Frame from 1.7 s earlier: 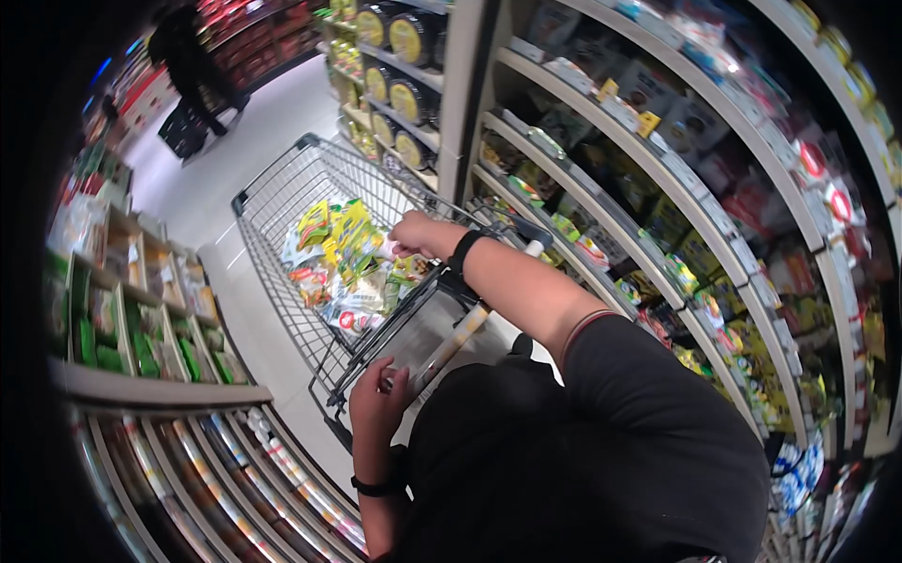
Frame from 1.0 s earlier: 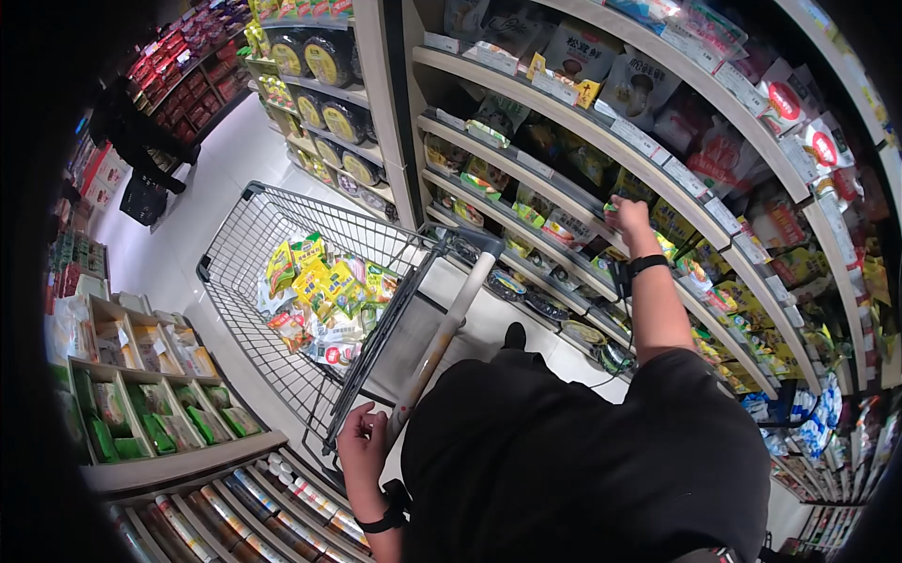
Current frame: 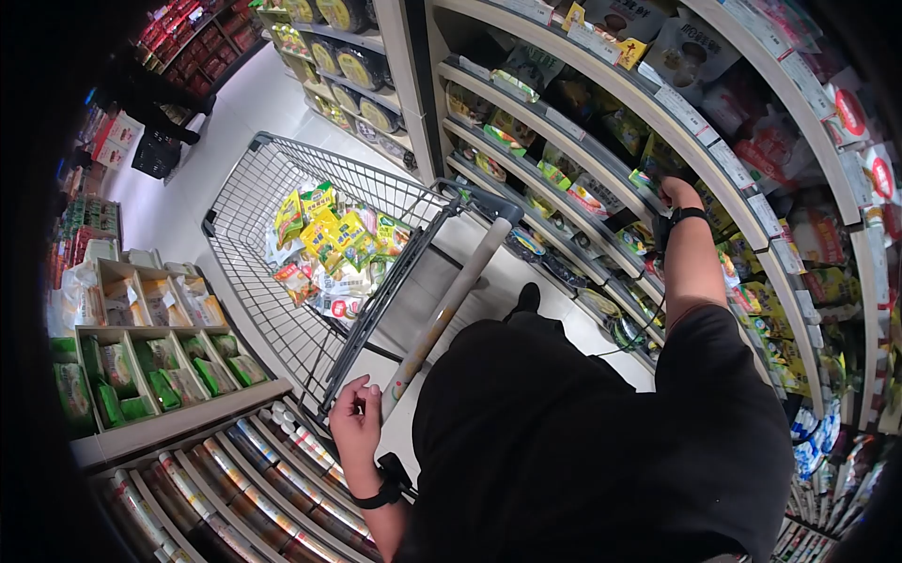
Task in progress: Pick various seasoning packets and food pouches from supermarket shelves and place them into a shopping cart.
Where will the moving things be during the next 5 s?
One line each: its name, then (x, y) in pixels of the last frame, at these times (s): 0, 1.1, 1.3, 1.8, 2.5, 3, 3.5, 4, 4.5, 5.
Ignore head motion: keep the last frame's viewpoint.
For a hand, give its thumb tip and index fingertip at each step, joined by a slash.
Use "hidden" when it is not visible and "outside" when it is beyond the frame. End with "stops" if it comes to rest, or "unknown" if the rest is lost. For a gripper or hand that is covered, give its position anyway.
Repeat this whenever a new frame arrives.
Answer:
yellow-green seasoning packet with green logo: (653, 169) (574, 205) (428, 299) (361, 377) (359, 363) (350, 347) (341, 342) (339, 340) (345, 338) (337, 342)
left hand: (374, 389)/(367, 379) (375, 395)/(366, 378) (407, 403)/(388, 368) (386, 428)/(395, 402) (380, 414)/(384, 390) (384, 405)/(371, 391) (372, 408)/(355, 390) (354, 401)/(350, 386) (357, 397)/(357, 392) (354, 399)/(354, 397)
right hand: (661, 182)/(659, 191) (598, 221)/(598, 243) (470, 298)/(470, 300) (393, 395)/(385, 370) (390, 323)/(380, 323) (386, 357)/(372, 338) (370, 345)/(363, 331) stops

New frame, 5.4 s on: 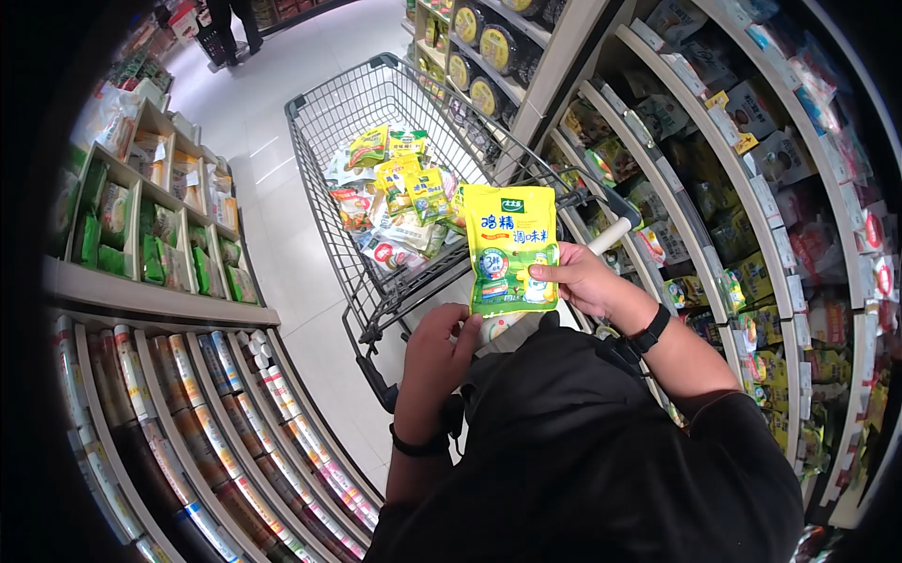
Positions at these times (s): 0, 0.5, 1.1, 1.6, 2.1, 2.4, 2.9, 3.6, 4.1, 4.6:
yellow-green seasoning packet with green logo: (510, 248) (673, 214) (736, 236) (730, 237) (743, 233) (736, 232) (738, 238) (724, 233) (724, 242) (724, 242)
left hand: (477, 322)/(468, 320) (495, 328)/(485, 322) (505, 315)/(490, 321) (504, 318)/(490, 328) (505, 319)/(492, 332) (505, 318)/(489, 332) (511, 319)/(497, 333) (521, 316)/(508, 332) (514, 320)/(501, 333) (524, 318)/(510, 332)
right hand: (532, 270)/(516, 257) (680, 231)/(665, 223) (736, 248)/(735, 249) (726, 241)/(721, 247) (733, 230)/(733, 242) (730, 233)/(728, 240) (690, 244)/(688, 241) (715, 232)/(714, 231) (752, 279)/(751, 285) (738, 294)/(745, 296)

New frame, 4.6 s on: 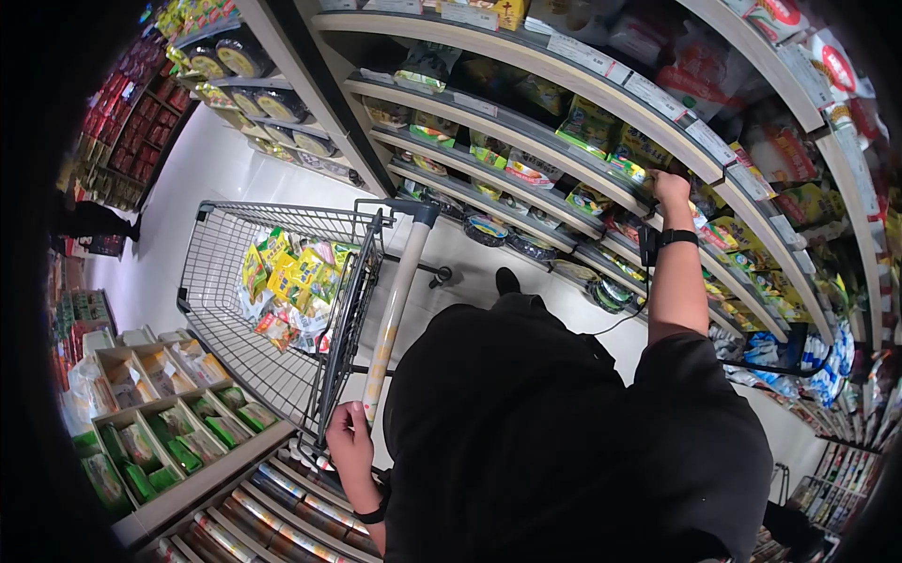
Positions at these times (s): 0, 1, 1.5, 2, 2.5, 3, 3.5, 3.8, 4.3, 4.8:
metal shopping cart: (303, 298) (302, 303) (312, 303) (322, 313) (334, 345) (383, 369) stops
yellow pouch with green cap: (694, 203) (694, 203) (694, 203) (694, 203) (694, 203) (694, 203) (685, 194) (679, 187) (695, 193) (691, 200)
left hand: (354, 403)/(361, 412) (378, 414)/(367, 420) (401, 418)/(377, 433) (441, 423)/(413, 440) (485, 469)/(451, 482) (532, 499)/(500, 515) (559, 508)/(531, 523) (559, 509)/(529, 523) (554, 507)/(524, 521) (553, 506)/(522, 521)
right hand: (649, 169)/(662, 165) (667, 172)/(669, 173) (653, 164)/(651, 163) (656, 188)/(667, 178) (663, 283)/(684, 260) (709, 229)/(719, 224) (711, 205)/(701, 215) (712, 202)/(699, 202) (722, 222)/(712, 214) (719, 238)/(710, 232)

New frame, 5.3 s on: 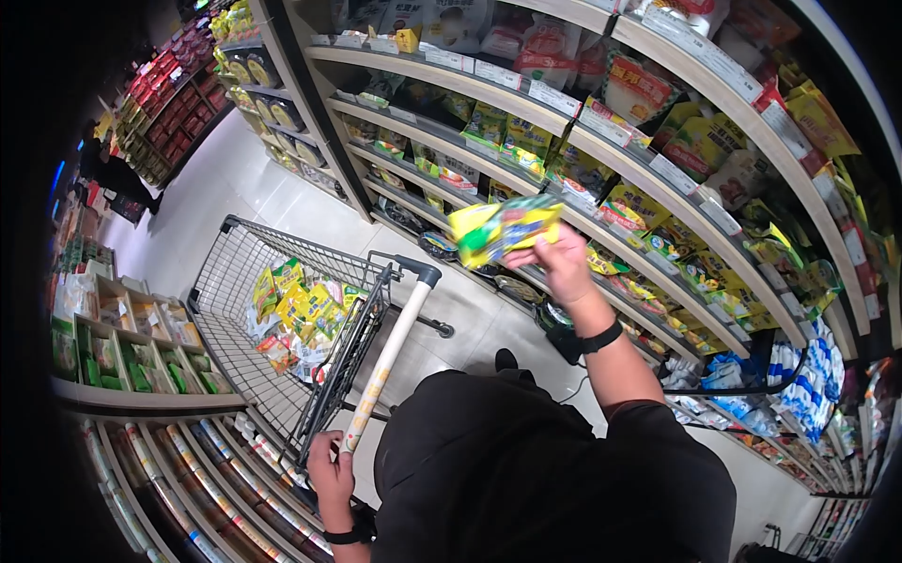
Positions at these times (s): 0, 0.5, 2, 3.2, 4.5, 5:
yellow pouch with green cap: (507, 232) (330, 335) (296, 321) stops
yellow and red pouch with white cap: (627, 208) hidden hidden (634, 210) (339, 398) (312, 382)
left hand: (358, 447)/(337, 434) (332, 425)/(321, 400) (321, 461)/(312, 449) (390, 404)/(380, 389) (383, 423)/(367, 396) (304, 420)/(321, 409)
right hand: (534, 239)/(521, 233) (314, 356)/(311, 370) (272, 316)/(281, 300) (643, 217)/(654, 220) (370, 387)/(362, 370) (340, 411)/(345, 405)

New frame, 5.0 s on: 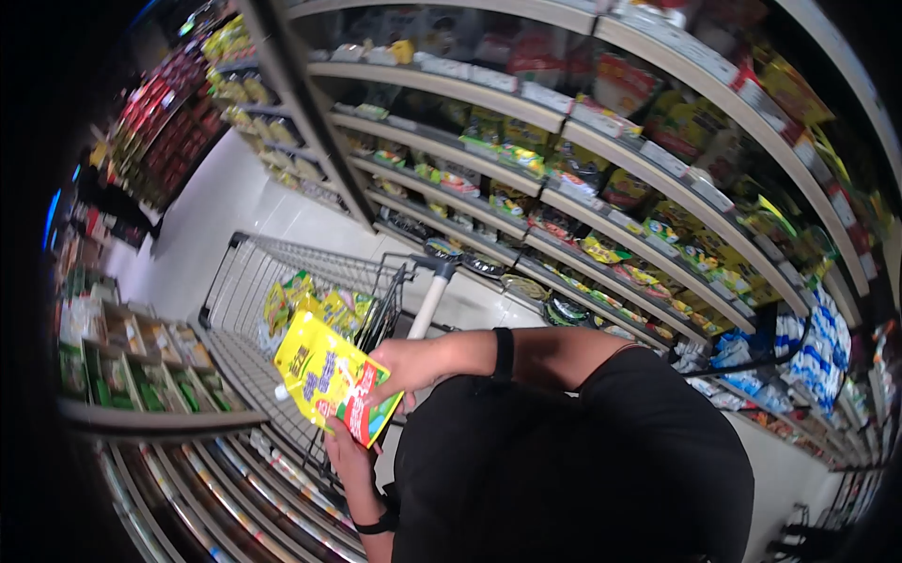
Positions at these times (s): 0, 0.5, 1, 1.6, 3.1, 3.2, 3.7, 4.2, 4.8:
yellow and red pouch with white cap: (335, 380) (351, 281) (333, 313) stops
left hand: (330, 416)/(346, 405) (334, 464)/(334, 458) (333, 467)/(332, 462) (384, 398)/(383, 389) (438, 357)/(435, 348) (439, 358)/(435, 349) (442, 360)/(438, 352) (444, 366)/(440, 355) (447, 373)/(443, 362)
right hand: (368, 401)/(371, 396) (299, 319)/(312, 319) (287, 284)/(296, 283) (578, 228)/(579, 226) (671, 225)/(677, 234) (672, 225)/(678, 233) (682, 228)/(686, 233) (688, 223)/(692, 230) (689, 222)/(692, 221)

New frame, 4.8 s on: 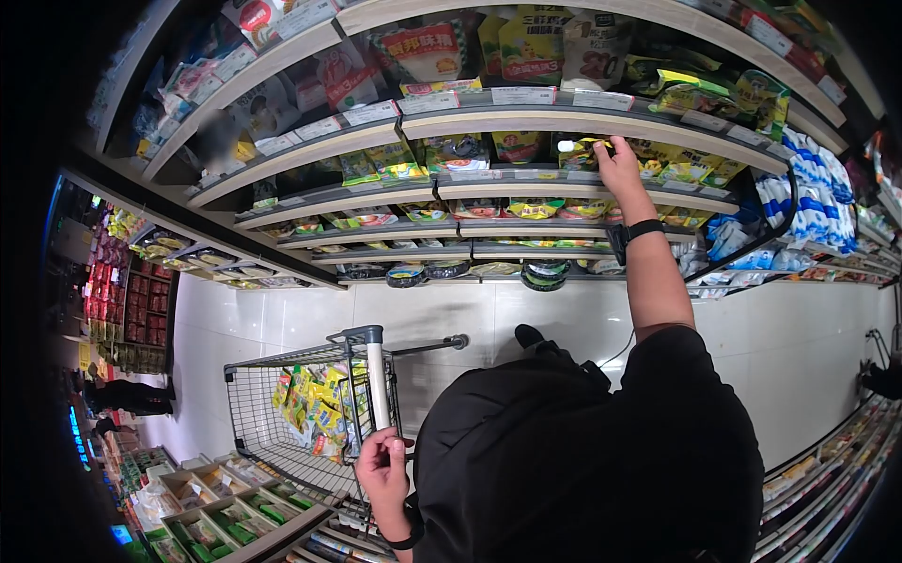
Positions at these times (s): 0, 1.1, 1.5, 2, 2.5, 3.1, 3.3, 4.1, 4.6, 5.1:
metal shopping cart: (318, 411) (318, 411) (318, 411) (318, 411) (318, 411) (318, 411) (318, 411) (334, 422) stops
yellow-green pouch with blue logo: (584, 153) (366, 410) (316, 449) (295, 527) (257, 551) outside outside hidden hidden hidden
left hand: (399, 441)/(393, 431) (402, 452)/(360, 430) (360, 474)/(352, 458) (337, 511)/(338, 496) (373, 535)/(367, 528) (366, 545)/(367, 538) (366, 544)/(368, 537) (411, 499)/(388, 489) (404, 429)/(377, 435) (412, 419)/(401, 443)
right hand: (596, 142)/(600, 137) (376, 416)/(364, 404) (311, 430)/(275, 389) (335, 496)/(322, 474) (284, 431)/(286, 421) (312, 441)/(314, 432) (291, 437)/(294, 427) (562, 262)/(557, 260) (657, 194)/(661, 184) (657, 167)/(670, 162)

